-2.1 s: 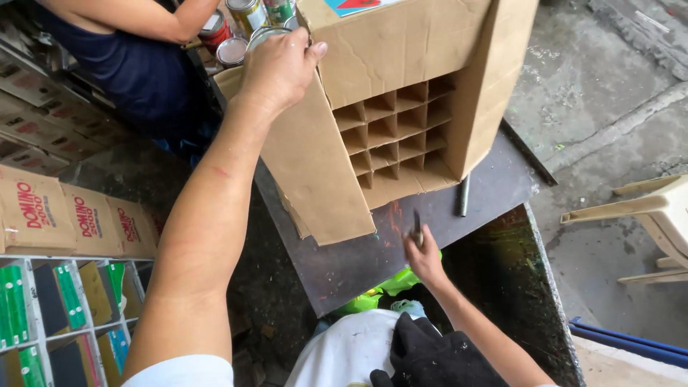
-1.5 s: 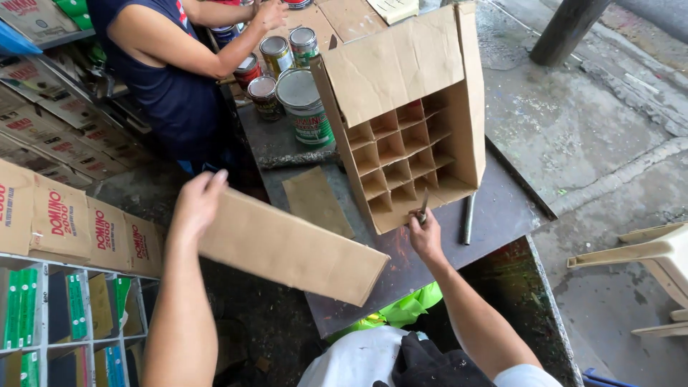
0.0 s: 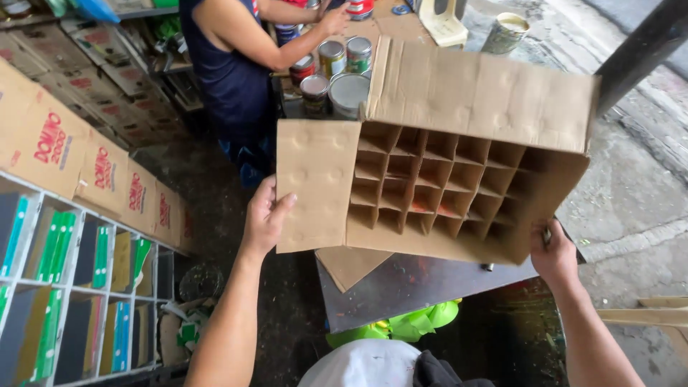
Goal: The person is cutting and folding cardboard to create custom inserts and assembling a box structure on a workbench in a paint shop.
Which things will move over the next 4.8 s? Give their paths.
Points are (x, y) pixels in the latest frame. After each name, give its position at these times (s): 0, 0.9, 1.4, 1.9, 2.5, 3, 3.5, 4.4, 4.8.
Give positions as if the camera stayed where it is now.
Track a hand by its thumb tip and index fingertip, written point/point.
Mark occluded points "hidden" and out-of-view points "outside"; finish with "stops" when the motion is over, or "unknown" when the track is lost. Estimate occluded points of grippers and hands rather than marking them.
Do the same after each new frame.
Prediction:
cardboard box: (451, 177) (418, 206) (402, 210) (397, 209) (403, 205) (411, 206) (415, 212) (414, 208) (416, 205)
small knife: (546, 234) (474, 259) (349, 281) (323, 254) (324, 262) (332, 270) (336, 284) (334, 277) (354, 290)
short cardboard flap: (315, 185) (260, 263) (270, 270) (263, 272) (267, 263) hidden hidden (264, 280) (186, 243)
long cardboard flap: (484, 95) (450, 222) (419, 223) (412, 220) (414, 220) (431, 219) (437, 237) (436, 224) (446, 225)
left hand: (296, 196)/(293, 177) (269, 266)/(273, 254) (278, 272)/(281, 268) (280, 276)/(282, 271) (277, 274)/(280, 268) (322, 254)/(322, 240) (312, 253)/(314, 247) (278, 251)/(308, 239) (182, 225)/(187, 201)
right hand: (533, 228)/(536, 229) (477, 270)/(481, 260) (353, 298)/(347, 297) (325, 259)/(319, 262) (325, 267)/(324, 268) (328, 272)/(329, 274) (333, 281)/(339, 286) (332, 284)/(338, 281) (340, 286)/(354, 290)

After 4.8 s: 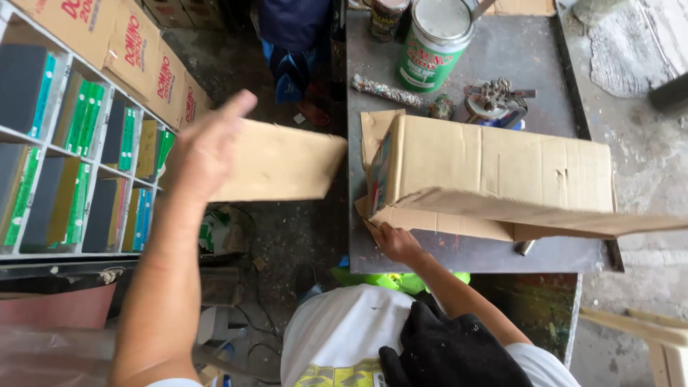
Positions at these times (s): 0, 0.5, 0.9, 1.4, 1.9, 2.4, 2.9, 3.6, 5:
cardboard box: (495, 174) (495, 174) (495, 174) (493, 174) (540, 146) (482, 141) (494, 138) (506, 138) (493, 135)
small knife: (384, 238) (407, 261) (511, 286) (523, 261) (647, 237) (580, 193) (572, 210) (436, 228) (373, 207)
short cardboard flap: (274, 161) (327, 92) (366, 120) stops
long cardboard flap: (527, 213) (527, 213) (527, 213) (583, 187) (425, 155) (334, 200) (380, 174) (379, 187) (367, 185)
cardboard divider grid: hidden hidden hidden (517, 210) (514, 179) (444, 188) (461, 176) (456, 183) hidden
left hand: (244, 132)/(254, 105) (277, 108)/(276, 100) (372, 88)/(366, 76) (555, 181)/(561, 170) (371, 187)/(370, 180) (329, 185)/(278, 146) (378, 152)/(384, 140) (379, 177)/(374, 169) (360, 184)/(359, 174)
right hand: (372, 231)/(382, 237) (402, 269)/(410, 276) (488, 281)/(485, 291) (506, 244)/(501, 254) (612, 208)/(617, 218) (555, 177)/(564, 173) (551, 194)/(552, 196) (421, 242)/(414, 225) (368, 216)/(376, 215)

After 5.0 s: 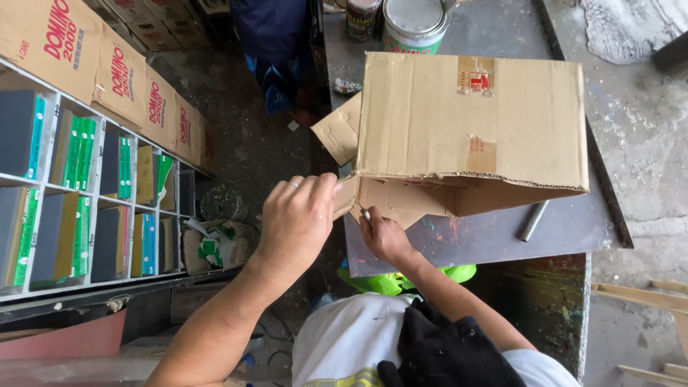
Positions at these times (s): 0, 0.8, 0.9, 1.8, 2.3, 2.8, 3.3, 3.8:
cardboard box: (471, 131) (473, 122) (475, 112) (438, 80) (437, 70) (529, 43) (474, 136) (467, 163)
small knife: (364, 213) (357, 218) (357, 211) (409, 209) (419, 173) (524, 177) (495, 260) (504, 275)
long cardboard flap: (344, 196) (264, 205) (264, 190) (267, 179) (275, 249) (349, 188) (371, 189) (371, 189)
cardboard divider grid: hidden hidden hidden (436, 79) (433, 71) (502, 56) (477, 147) (479, 169)
left hand: (336, 196)/(333, 186) (356, 167)/(351, 156) (355, 157)/(352, 146) (215, 98)/(215, 90) (199, 239)/(205, 243) (299, 206)/(284, 193) (434, 188)/(432, 166) (450, 191)/(439, 199)
right hand: (360, 222)/(368, 221) (354, 222)/(364, 223) (352, 220)/(363, 223) (401, 205)/(404, 186) (409, 180)/(407, 178) (499, 183)/(492, 179) (481, 259)/(475, 256) (496, 268)/(493, 253)

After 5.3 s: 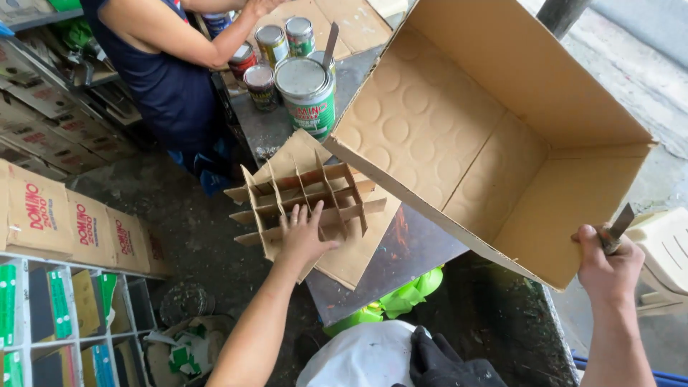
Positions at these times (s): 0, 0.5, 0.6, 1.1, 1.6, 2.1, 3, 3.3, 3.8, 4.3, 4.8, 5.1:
cardboard box: (489, 140) (517, 190) (522, 199) (544, 238) (379, 232) (389, 265) (342, 225) (342, 226) (339, 227) (340, 226) (345, 218) (350, 222)
small knife: (617, 229) hidden hidden hidden (490, 262) (499, 279) (447, 287) (444, 288) (436, 286) (429, 285) (446, 308) (456, 280)
cardboard divider grid: (304, 204) (374, 182) (392, 163) (454, 144) stops
left hand: (342, 242)/(320, 200) (374, 206)/(379, 192) (401, 175)/(403, 165) (363, 163)/(362, 157) (271, 226)/(290, 235) (281, 278)/(277, 257) (400, 284)/(394, 285) (399, 284)/(394, 288) (399, 284)/(394, 285) (399, 284)/(394, 289) (409, 267)/(402, 268) (410, 271)/(403, 269)

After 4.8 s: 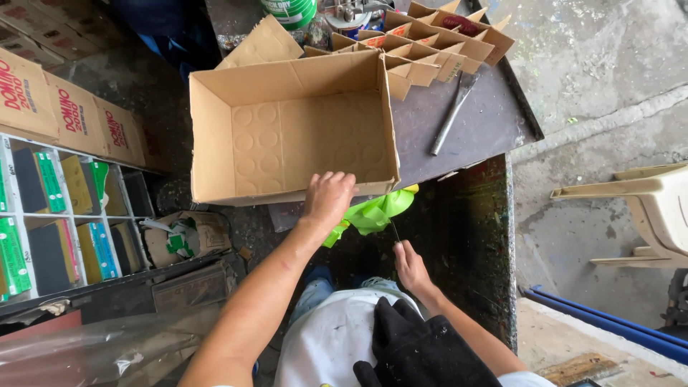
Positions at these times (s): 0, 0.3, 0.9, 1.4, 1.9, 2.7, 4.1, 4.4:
cardboard box: (292, 129) (296, 134) (305, 143) (303, 139) (319, 140) (320, 138) (330, 140) (331, 141)
small knife: (396, 233) (401, 208) (385, 199) (381, 208) (391, 225) (381, 202) (367, 212) (371, 216)
left hand: (357, 189)/(349, 189) (357, 193)/(349, 190) (362, 199)/(360, 198) (358, 198)/(356, 195) (354, 195)/(348, 195) (355, 197)/(351, 196) (342, 209)/(341, 205) (315, 220)/(311, 218)
right hand: (399, 245)/(396, 256) (407, 224)/(390, 226) (386, 202)/(376, 206) (379, 213)/(379, 224) (395, 236)/(385, 243) (378, 207)/(376, 218) (367, 214)/(369, 226) (373, 218)/(376, 233)

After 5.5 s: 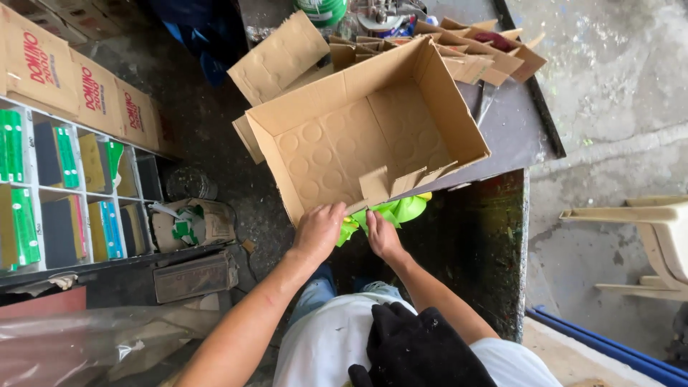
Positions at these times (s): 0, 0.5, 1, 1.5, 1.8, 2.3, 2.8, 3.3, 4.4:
cardboard box: (365, 134) (364, 131) (373, 119) (376, 128) (375, 125) (371, 128) (375, 127) (374, 126) (377, 139)
small knife: (369, 211) (372, 222) (376, 224) (348, 215) (345, 217) (354, 226) (362, 234) (347, 233) (334, 231)
left hand: (344, 214)/(339, 215) (339, 217)/(337, 217) (336, 206)/(329, 209) (330, 217)/(326, 216) (327, 221)/(323, 218) (326, 222)/(322, 218) (316, 220)/(312, 216) (313, 207)/(309, 177) (312, 198)/(302, 170)
right hand: (369, 212)/(368, 224) (372, 224)/(372, 235) (383, 236)/(373, 248) (353, 224)/(344, 231) (349, 223)/(342, 229) (353, 228)/(355, 238) (363, 239)/(361, 253) (347, 248)/(333, 255) (330, 240)/(324, 240)

